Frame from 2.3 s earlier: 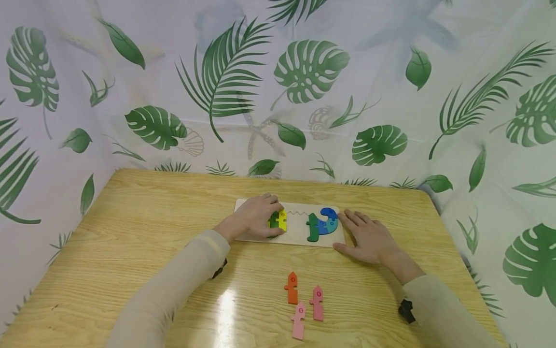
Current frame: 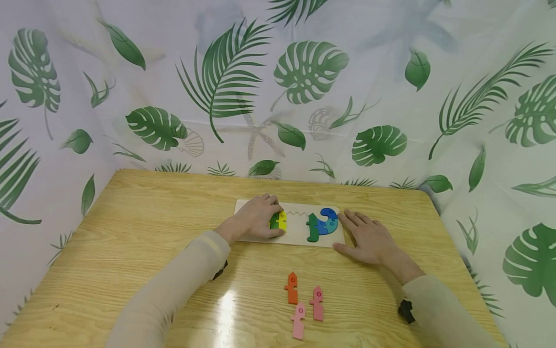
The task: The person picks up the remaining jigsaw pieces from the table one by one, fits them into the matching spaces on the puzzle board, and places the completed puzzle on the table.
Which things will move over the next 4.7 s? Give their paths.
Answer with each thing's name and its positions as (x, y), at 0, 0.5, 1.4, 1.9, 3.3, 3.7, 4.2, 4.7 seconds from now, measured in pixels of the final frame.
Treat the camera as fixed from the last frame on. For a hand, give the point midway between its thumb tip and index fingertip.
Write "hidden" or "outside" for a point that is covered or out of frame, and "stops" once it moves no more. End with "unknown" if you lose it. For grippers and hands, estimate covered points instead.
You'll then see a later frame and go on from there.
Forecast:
left hand: (292, 217) (292, 218) (297, 227) (299, 240) (300, 271) (300, 275) stops

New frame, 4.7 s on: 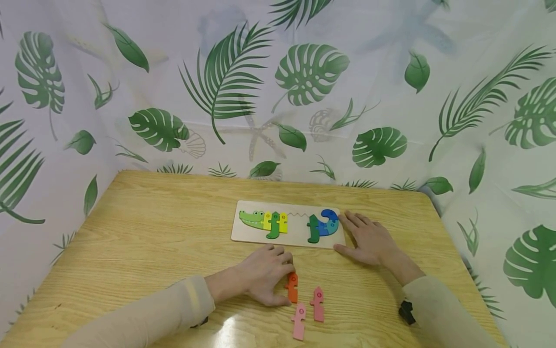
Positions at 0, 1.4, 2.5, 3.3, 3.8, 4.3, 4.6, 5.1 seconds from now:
orange puzzle piece: (293, 288) (292, 277) (290, 257) (290, 241) (289, 233) (290, 228) stops
left hand: (299, 277) (299, 267) (298, 248) (297, 233) (297, 226) (298, 222) stops

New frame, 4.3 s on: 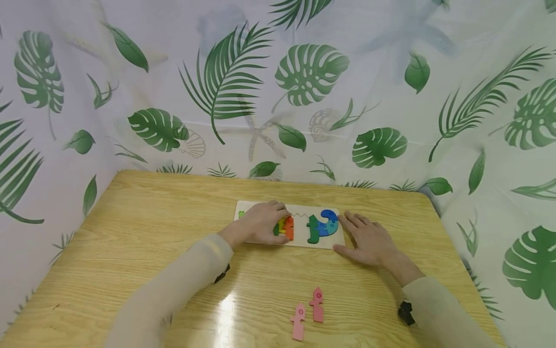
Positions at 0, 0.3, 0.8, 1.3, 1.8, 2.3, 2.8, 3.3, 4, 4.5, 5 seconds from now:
left hand: (297, 222) (298, 220) (299, 218) (299, 218) (298, 218) (298, 219) (298, 218) (298, 219) (300, 221) (306, 233) (310, 253)

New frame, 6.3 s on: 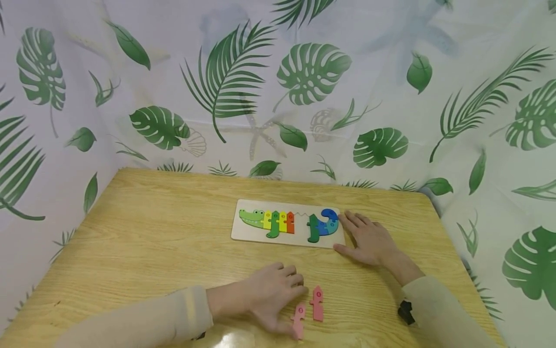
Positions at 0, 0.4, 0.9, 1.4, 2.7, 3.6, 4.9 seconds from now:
light pink puzzle piece: (299, 322) (299, 322) (299, 321) (298, 319) (298, 291) (297, 266) (298, 237)
left hand: (310, 301) (308, 307) (307, 308) (306, 306) (306, 281) (307, 257) (307, 231)

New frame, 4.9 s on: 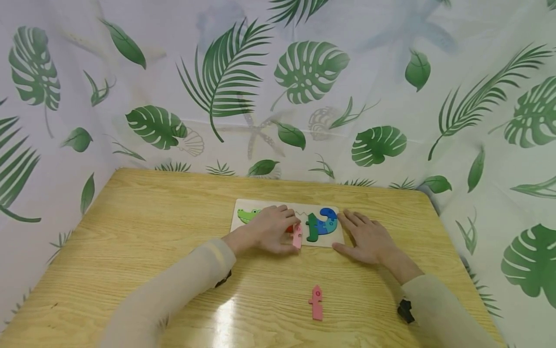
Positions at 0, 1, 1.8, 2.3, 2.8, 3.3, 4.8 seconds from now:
light pink puzzle piece: (297, 236) (297, 225) stops
left hand: (306, 231) (306, 220) stops

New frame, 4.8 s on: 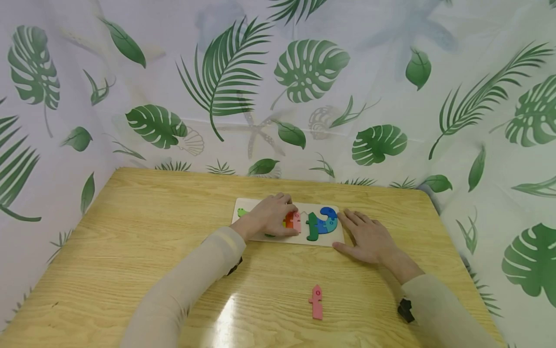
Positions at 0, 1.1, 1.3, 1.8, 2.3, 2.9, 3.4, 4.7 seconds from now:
left hand: (305, 218) (313, 231) (314, 235) (316, 250) (321, 269) (322, 284) (322, 290) (321, 288)

